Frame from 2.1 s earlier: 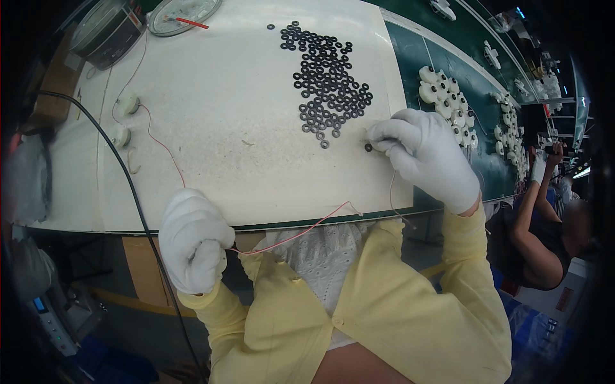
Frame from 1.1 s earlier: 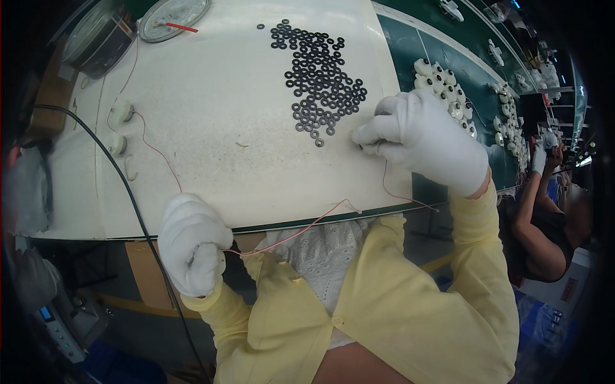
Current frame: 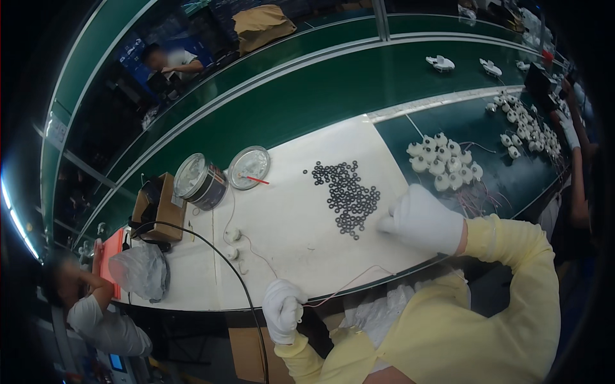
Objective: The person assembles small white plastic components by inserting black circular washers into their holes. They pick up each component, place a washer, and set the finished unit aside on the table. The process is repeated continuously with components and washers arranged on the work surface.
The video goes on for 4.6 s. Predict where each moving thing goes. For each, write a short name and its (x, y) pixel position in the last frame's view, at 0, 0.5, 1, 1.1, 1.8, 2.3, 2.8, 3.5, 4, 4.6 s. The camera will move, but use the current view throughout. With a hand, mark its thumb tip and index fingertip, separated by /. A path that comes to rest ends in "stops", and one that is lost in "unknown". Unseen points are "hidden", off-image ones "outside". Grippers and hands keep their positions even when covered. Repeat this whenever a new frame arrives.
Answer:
white plastic component with wire: (383, 225) (402, 225) (413, 207) (415, 204) (427, 181) stops
black circular washer: hidden (404, 222) (414, 205) (416, 201) (431, 176) (431, 176) (431, 176) hidden hidden hidden
left hand: (298, 297)/(301, 298) (284, 291)/(290, 294) (283, 290)/(289, 293) (284, 290)/(290, 293) (396, 290)/(392, 272) (398, 264)/(399, 243) (405, 268)/(410, 249) (293, 278)/(291, 264) (243, 228)/(227, 218) (244, 227)/(229, 217)
right hand: (396, 225)/(385, 218) (401, 246)/(412, 238) (413, 203)/(419, 194) (418, 199)/(422, 193) (381, 239)/(348, 274) (370, 310)/(361, 289) (369, 313)/(355, 306) (360, 325)/(338, 324) (409, 247)/(394, 224) (405, 251)/(402, 220)

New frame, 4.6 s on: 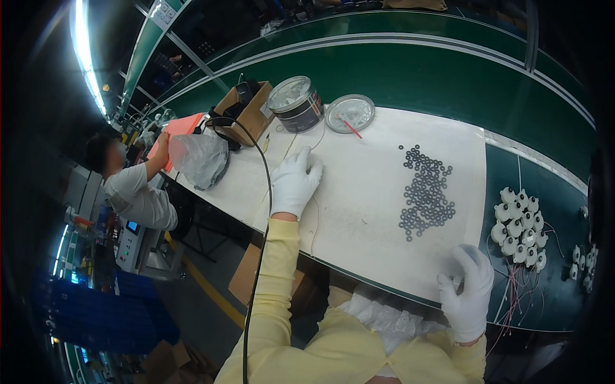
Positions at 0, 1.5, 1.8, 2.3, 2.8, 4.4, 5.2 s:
white plastic component with wire: hidden hidden (462, 267) (460, 267) (465, 257) (466, 247) (464, 231)
left hand: (316, 164)/(307, 148) (339, 201)/(339, 195) (340, 202)/(338, 196) (342, 202)/(339, 196) (343, 203)/(340, 197) (342, 211)/(345, 200) (347, 211)/(346, 204)
right hand: (438, 280)/(456, 251) (462, 265)/(469, 248) (450, 269)/(463, 255) (452, 267)/(463, 257) (458, 259)/(469, 246) (464, 249)/(469, 235) (462, 236)/(466, 218)

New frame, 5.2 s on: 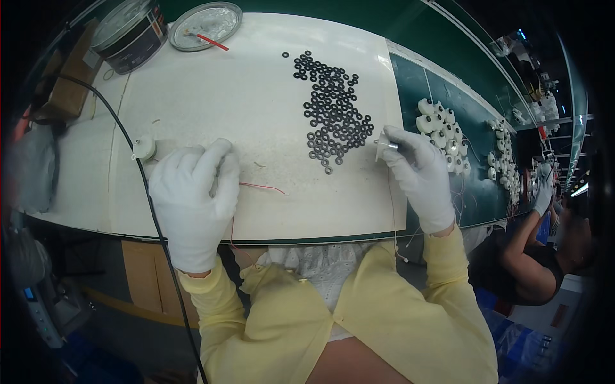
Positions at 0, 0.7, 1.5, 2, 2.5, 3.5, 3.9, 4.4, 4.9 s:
white plastic component with wire: (384, 147) (376, 144) (379, 176) (381, 173) (398, 167) (413, 133) stops
black circular washer: hidden hidden hidden hidden (404, 160) (418, 127) stops
left hand: (226, 158)/(223, 149) (223, 163)/(223, 148) (224, 162)/(221, 147) (217, 165)/(216, 148) (214, 165)/(215, 150) (213, 161)/(215, 148) stops
right hand: (385, 154)/(385, 133) (373, 153)/(377, 134) (378, 187)/(380, 168) (384, 179)/(383, 163) (399, 201)/(409, 185) (445, 141)/(446, 130) (432, 112)/(433, 110) (427, 117)/(430, 115) (524, 110)/(511, 74)

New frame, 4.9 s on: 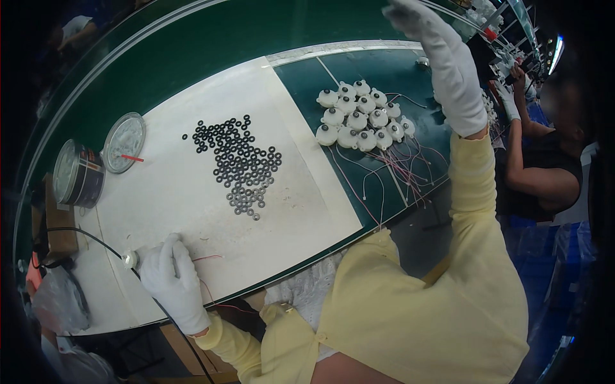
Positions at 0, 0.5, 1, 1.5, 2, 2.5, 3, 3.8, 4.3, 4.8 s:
white plastic component with wire: hidden hidden hidden hidden (312, 233) (315, 184) (308, 189) (284, 195) (301, 204) (445, 109)
white plastic component with wire: (130, 259) (130, 259) (130, 259) (130, 259) (130, 259) (136, 252) (174, 256) (191, 260) (190, 261) (185, 262)
left hand: (177, 247)/(174, 239) (176, 246)/(173, 238) (175, 247)/(172, 238) (178, 242)/(174, 234) (324, 266)/(311, 251) (144, 247)/(127, 239) (178, 242)/(168, 243) (193, 248)/(185, 250) (195, 246)/(184, 249) (188, 251)/(178, 250)
right hand: (411, 33)/(385, 4) (378, 67)/(371, 27) (394, 76)/(397, 37) (331, 113)/(328, 57) (310, 158)/(250, 185) (302, 195)/(306, 182) (307, 196)/(297, 181) (297, 191)/(274, 187) (310, 203)/(295, 199) (461, 82)/(420, 93)

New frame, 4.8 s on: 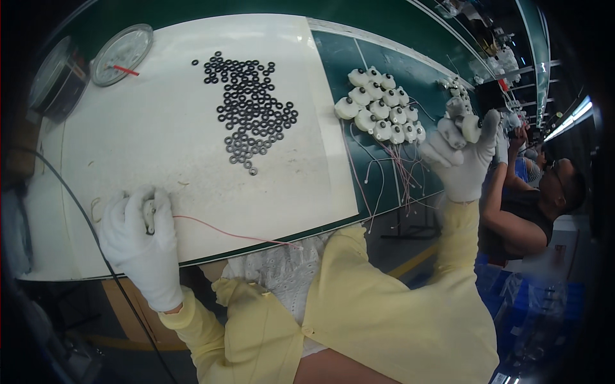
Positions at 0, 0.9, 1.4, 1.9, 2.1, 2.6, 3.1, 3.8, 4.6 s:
white plastic component with wire: (470, 128) (394, 76) hidden hidden hidden hidden hidden hidden hidden
white plastic component with wire: (149, 210) (138, 214) (226, 280) (369, 185) (370, 169) (292, 159) (284, 160) (281, 164) (322, 166)
black circular washer: (480, 124) (395, 71) hidden hidden hidden hidden hidden hidden hidden
left hand: (155, 197)/(144, 193) (145, 201)/(135, 196) (224, 237)/(217, 223) (297, 282)/(290, 279) (200, 277)/(194, 274) (142, 306)/(136, 315) (129, 292)/(122, 300) (122, 283)/(116, 290) (123, 283)/(116, 291)
right hand: (489, 112)/(455, 106) (394, 70)/(390, 62) (445, 50)/(404, 42) (358, 132)/(345, 185) (365, 131)/(347, 150) (303, 165)/(274, 134) (289, 163)/(277, 143) (287, 170)/(278, 150) (330, 146)/(319, 137)

